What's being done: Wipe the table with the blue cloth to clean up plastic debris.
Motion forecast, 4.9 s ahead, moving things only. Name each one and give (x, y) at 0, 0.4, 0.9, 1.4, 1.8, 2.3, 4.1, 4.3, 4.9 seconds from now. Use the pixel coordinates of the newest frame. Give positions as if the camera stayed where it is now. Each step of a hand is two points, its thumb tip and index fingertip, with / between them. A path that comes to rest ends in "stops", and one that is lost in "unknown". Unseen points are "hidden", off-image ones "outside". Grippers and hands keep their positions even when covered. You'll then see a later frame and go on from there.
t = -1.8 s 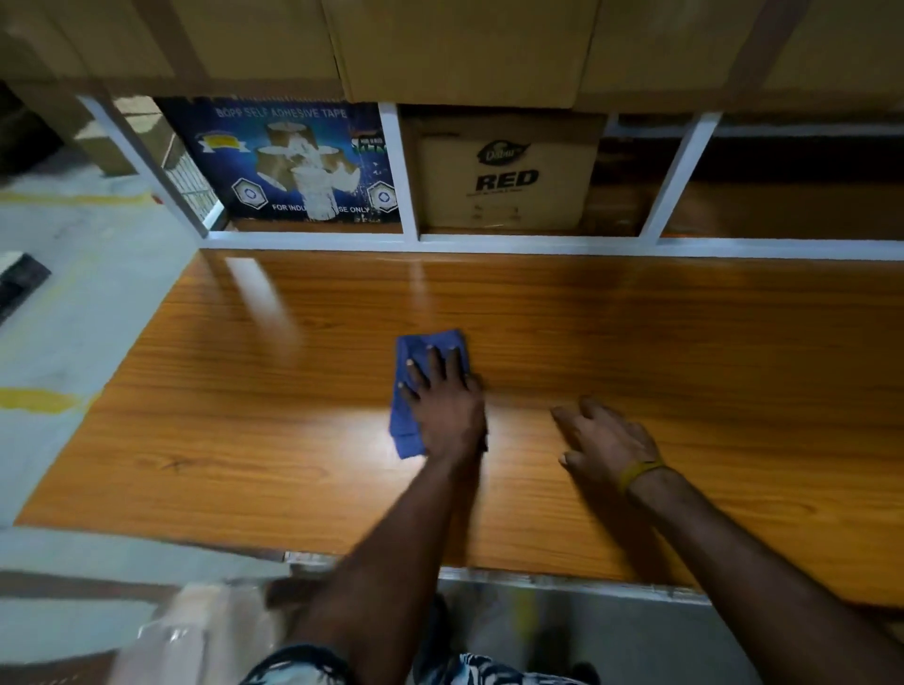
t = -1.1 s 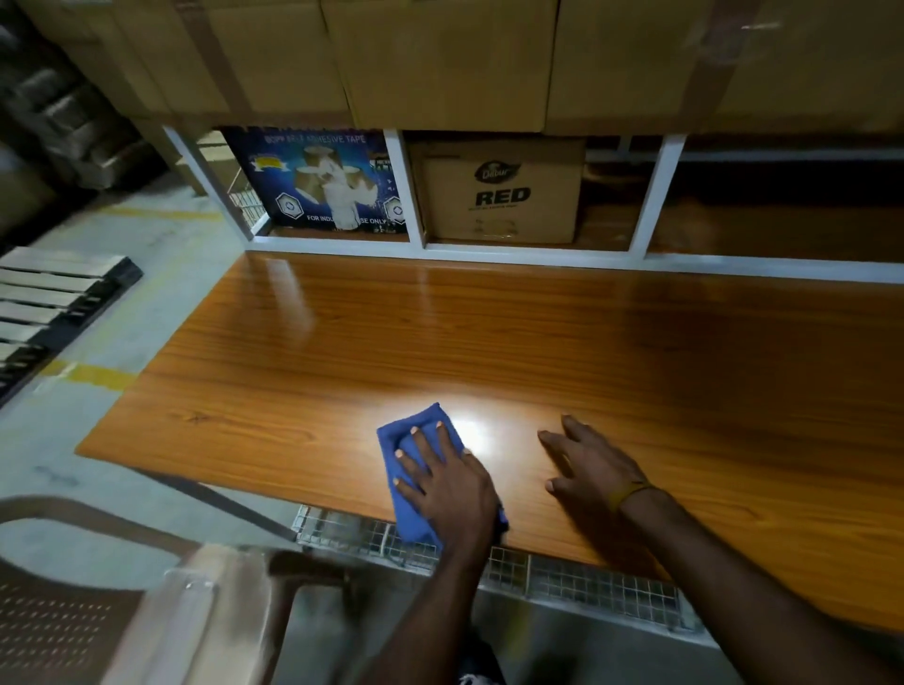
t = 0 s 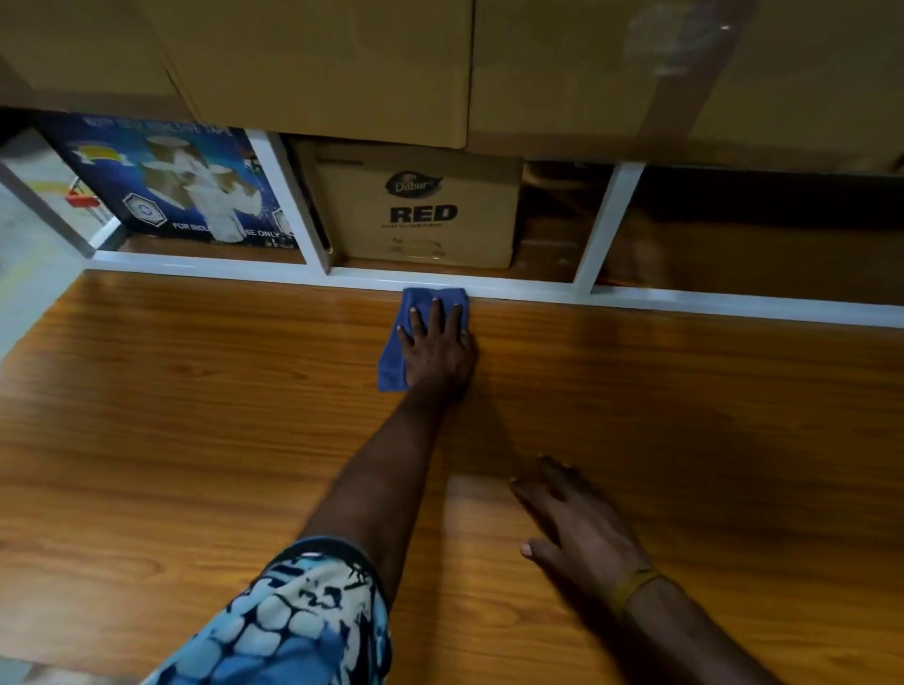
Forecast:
blue cloth: (421, 333) (496, 377) (490, 469) (481, 609) (617, 642) (616, 603) (615, 350) (663, 383) (617, 518)
left hand: (465, 331)/(453, 304) (519, 411)/(538, 382) (541, 482)/(525, 438) (535, 599)/(509, 543) outside/(681, 625) (677, 657)/(680, 594) (663, 367)/(654, 332) (695, 420)/(711, 393) (676, 519)/(639, 471)
right hand: (522, 537)/(511, 468) (535, 554)/(519, 478) (617, 587)/(592, 506) (698, 658)/(667, 565) (738, 684)/(709, 587) (736, 669)/(705, 576) (691, 509)/(682, 448) (695, 522)/(681, 451) (826, 582)/(811, 507)

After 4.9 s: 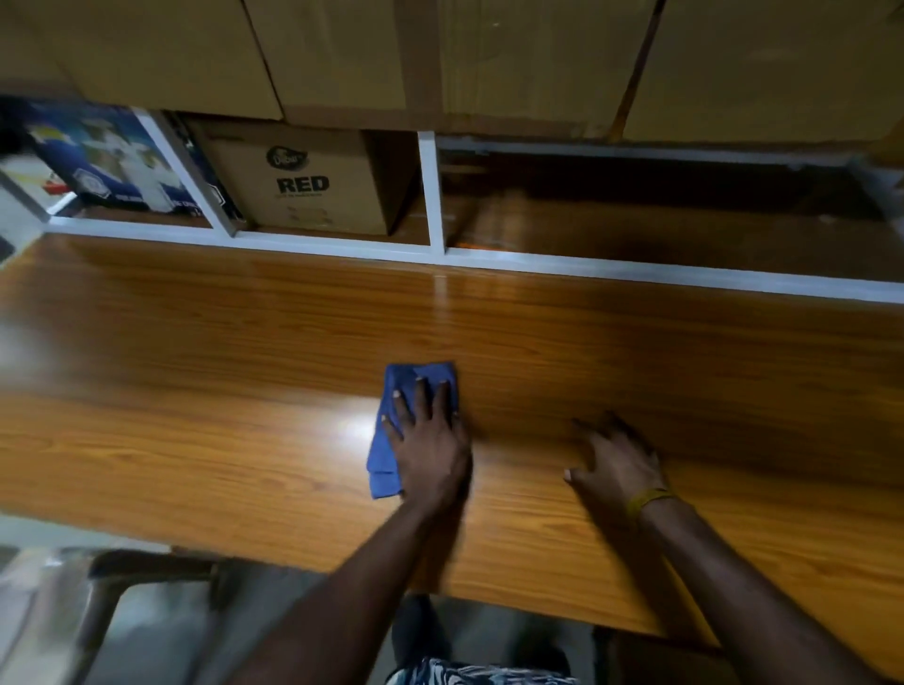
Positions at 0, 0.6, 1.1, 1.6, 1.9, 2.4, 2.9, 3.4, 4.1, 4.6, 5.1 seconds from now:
blue cloth: (412, 421) (436, 507) (502, 474) (482, 474) (560, 509) (575, 440) (526, 371) (528, 309) (699, 348) (582, 420) (626, 519)
left hand: (457, 422)/(442, 388) (476, 535)/(484, 492) (553, 480)/(536, 439) (522, 502)/(534, 463) (602, 558)/(617, 515) (616, 474)/(622, 437) (568, 391)/(560, 359) (561, 332)/(563, 310) (725, 374)/(744, 356) (625, 439)/(623, 401) (656, 576)/(686, 546)
right hand: (566, 471)/(575, 418) (574, 485)/(581, 424) (620, 531)/(616, 462) (635, 549)/(638, 480) (649, 544)/(646, 477) (654, 480)/(651, 426) (643, 461)/(644, 410) (636, 440)/(643, 388) (692, 477)/(680, 419) (750, 499)/(750, 439) (758, 551)/(758, 488)

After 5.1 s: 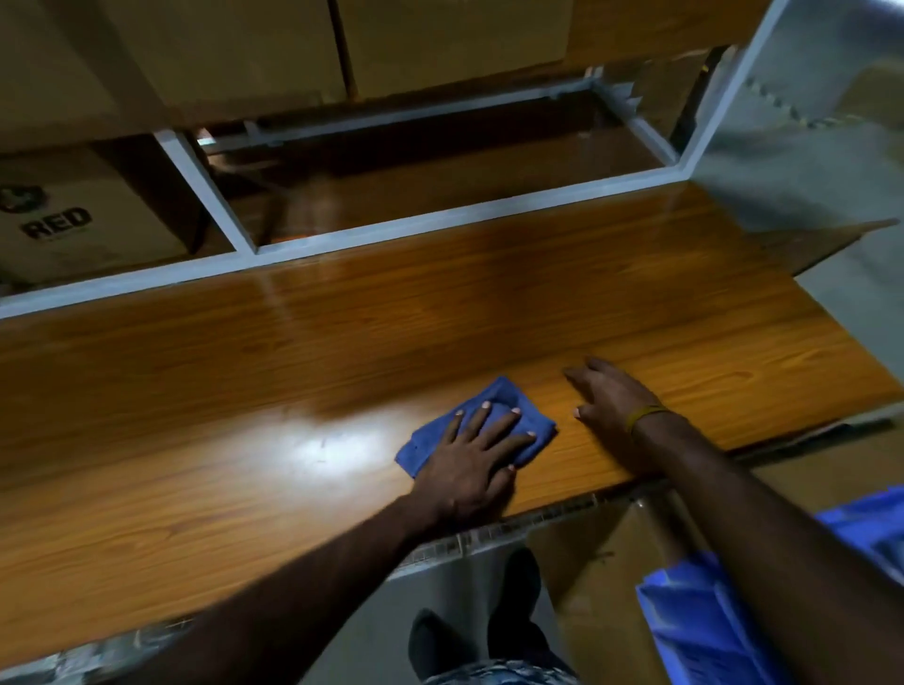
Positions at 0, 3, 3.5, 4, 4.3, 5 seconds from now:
blue cloth: (475, 431) (732, 281) (648, 208) (573, 299) (562, 351) (329, 337)
right hand: (578, 413)/(569, 365) (700, 270)/(736, 264) (626, 216)/(640, 193) (569, 314)/(556, 286) (535, 360)/(558, 328) (315, 358)/(306, 328)

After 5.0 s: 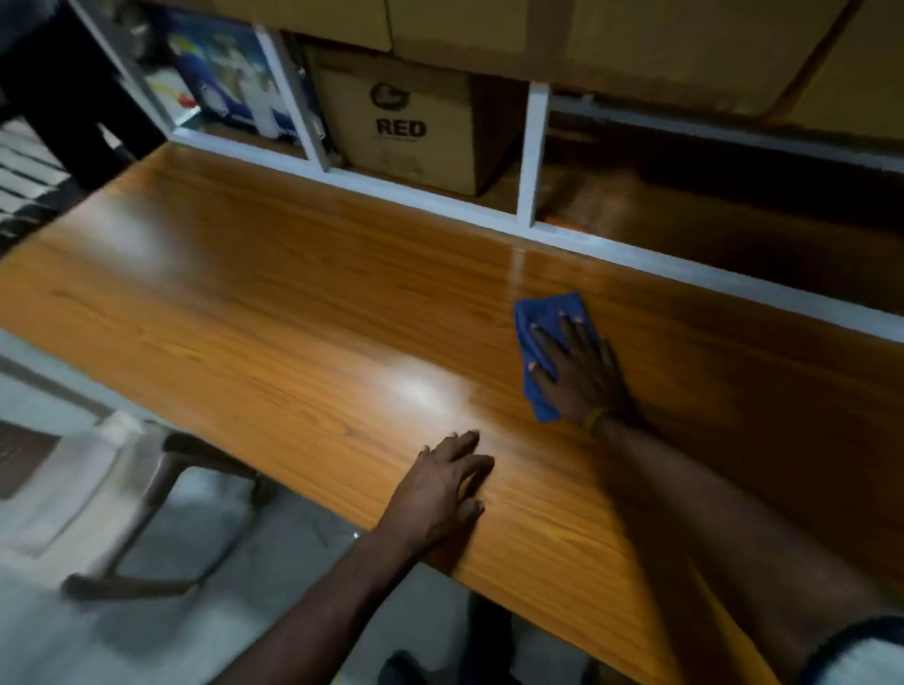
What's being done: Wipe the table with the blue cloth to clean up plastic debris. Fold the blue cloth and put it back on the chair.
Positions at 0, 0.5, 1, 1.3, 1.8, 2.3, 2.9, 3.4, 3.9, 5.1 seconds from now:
blue cloth: (557, 350) (480, 460) (297, 410) (169, 373) outside outside outside outside (48, 478) (2, 501)
left hand: (480, 498)/(490, 449) (382, 484)/(378, 449) (219, 479)/(230, 444) (81, 495)/(106, 462) outside outside outside outside (32, 510)/(35, 499) outside
right hand: (533, 363)/(539, 327) (455, 477)/(478, 430) (283, 417)/(296, 376) (171, 382)/(171, 354) outside outside (28, 469)/(12, 451) (22, 459)/(26, 459) (72, 463)/(75, 457) (5, 505)/(20, 471)

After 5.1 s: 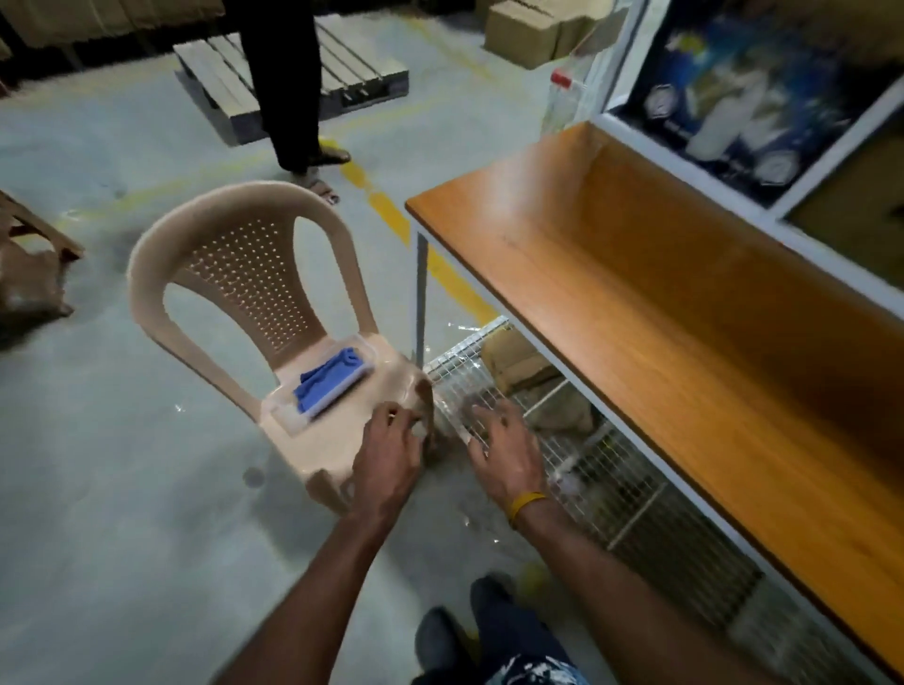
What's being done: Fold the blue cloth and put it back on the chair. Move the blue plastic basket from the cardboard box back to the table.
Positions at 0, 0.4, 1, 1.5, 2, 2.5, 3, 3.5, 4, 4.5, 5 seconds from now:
left hand: (409, 436)/(418, 417) (565, 527)/(581, 503) outside outside unknown
right hand: (473, 439)/(477, 408) (639, 561)/(659, 520) outside unknown

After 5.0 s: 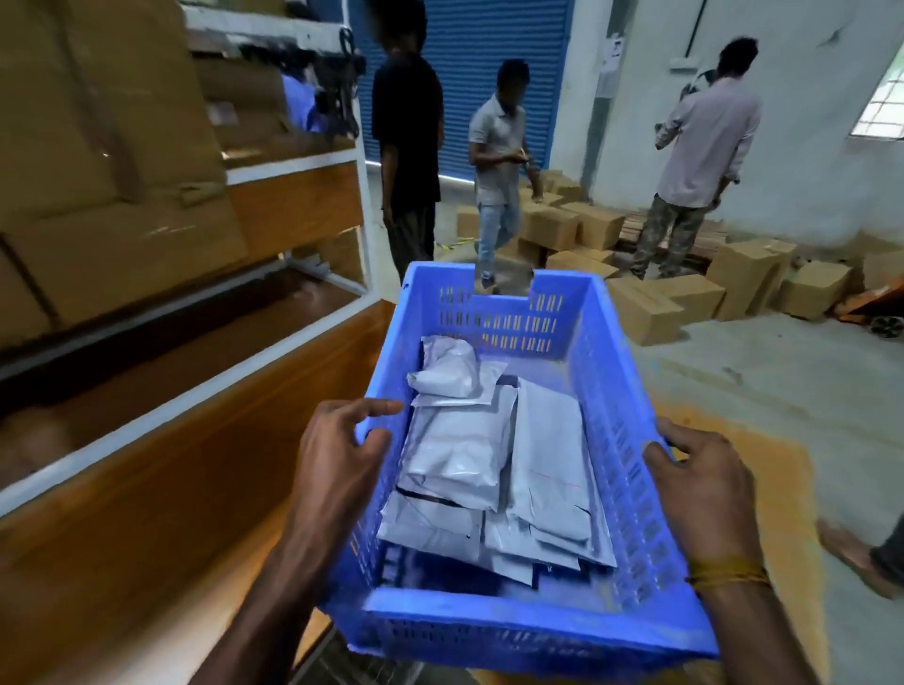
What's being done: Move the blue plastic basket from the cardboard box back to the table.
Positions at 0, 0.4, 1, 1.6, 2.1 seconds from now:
blue plastic basket of packets: (506, 466) (470, 399) (456, 370) (442, 345) (450, 337)
left hand: (376, 432)/(401, 403) (372, 396)/(381, 369) (394, 381)/(394, 360) (399, 349)/(393, 335) (472, 383)/(473, 369)
right hand: (649, 447)/(660, 421) (565, 338)/(563, 332) (517, 314)/(507, 309) (492, 292)/(487, 282) (509, 364)/(504, 350)

